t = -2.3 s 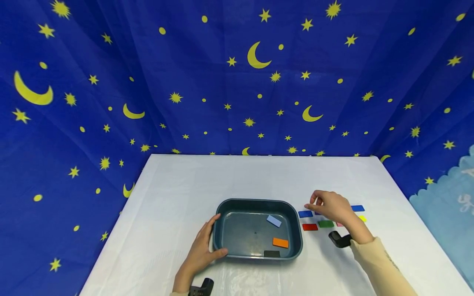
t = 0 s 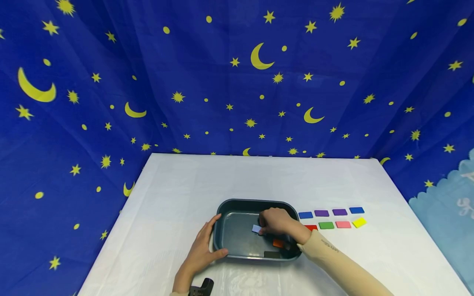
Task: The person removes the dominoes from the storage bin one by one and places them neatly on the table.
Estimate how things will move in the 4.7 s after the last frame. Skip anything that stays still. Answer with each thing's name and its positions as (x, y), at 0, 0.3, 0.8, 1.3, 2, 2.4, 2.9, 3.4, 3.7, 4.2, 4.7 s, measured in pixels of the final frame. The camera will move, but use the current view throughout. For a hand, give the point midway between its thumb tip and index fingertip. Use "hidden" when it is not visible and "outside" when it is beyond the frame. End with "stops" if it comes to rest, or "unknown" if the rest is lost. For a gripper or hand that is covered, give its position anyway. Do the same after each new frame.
light blue domino: (257, 229) (257, 230) (256, 231) (253, 228) (261, 218) (284, 204) (310, 214) (312, 237) (311, 241) stops
right hand: (259, 231) (259, 232) (258, 233) (253, 229) (261, 219) (283, 206) (312, 215) (313, 237) (313, 241) (316, 242) (318, 241)

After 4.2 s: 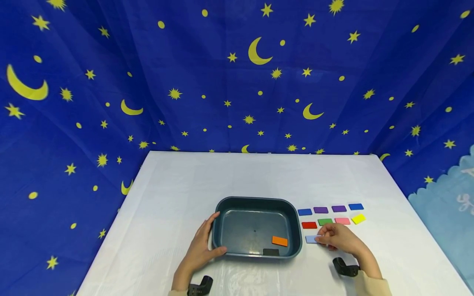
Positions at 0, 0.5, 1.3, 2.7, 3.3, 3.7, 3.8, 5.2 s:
orange domino: (280, 241) (280, 241) (280, 241) (280, 241) (274, 239) (260, 236) stops
right hand: (315, 240) (317, 239) (315, 238) (274, 231) (272, 235) (258, 233) (257, 233) (258, 237)

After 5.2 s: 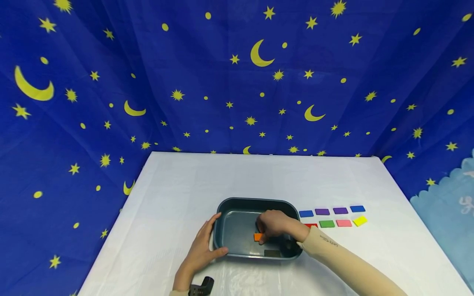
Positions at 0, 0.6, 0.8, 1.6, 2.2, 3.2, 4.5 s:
orange domino: (260, 237) (256, 231) (255, 230) (271, 221) (310, 210) (332, 238) (334, 238)
right hand: (259, 238) (256, 233) (256, 231) (273, 219) (312, 208) (336, 236) (330, 232)

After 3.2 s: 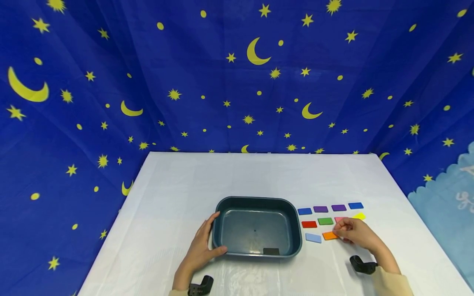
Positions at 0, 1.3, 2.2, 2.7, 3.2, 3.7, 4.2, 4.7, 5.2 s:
black domino: (271, 251) (271, 251) (271, 251) (271, 251) (269, 249) (261, 242) (255, 236) stops
right hand: (334, 233) (329, 230) (272, 231) (272, 247) (270, 247) (263, 238) (256, 234) (258, 237) (258, 238)

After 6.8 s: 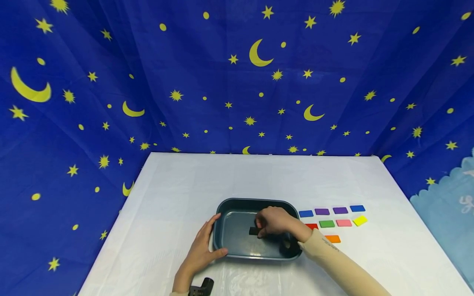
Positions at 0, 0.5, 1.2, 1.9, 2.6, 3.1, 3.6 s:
black domino: (255, 231) (263, 222) (315, 212) (343, 229) (346, 236) stops
right hand: (258, 233) (266, 223) (317, 211) (345, 226) (349, 234) stops

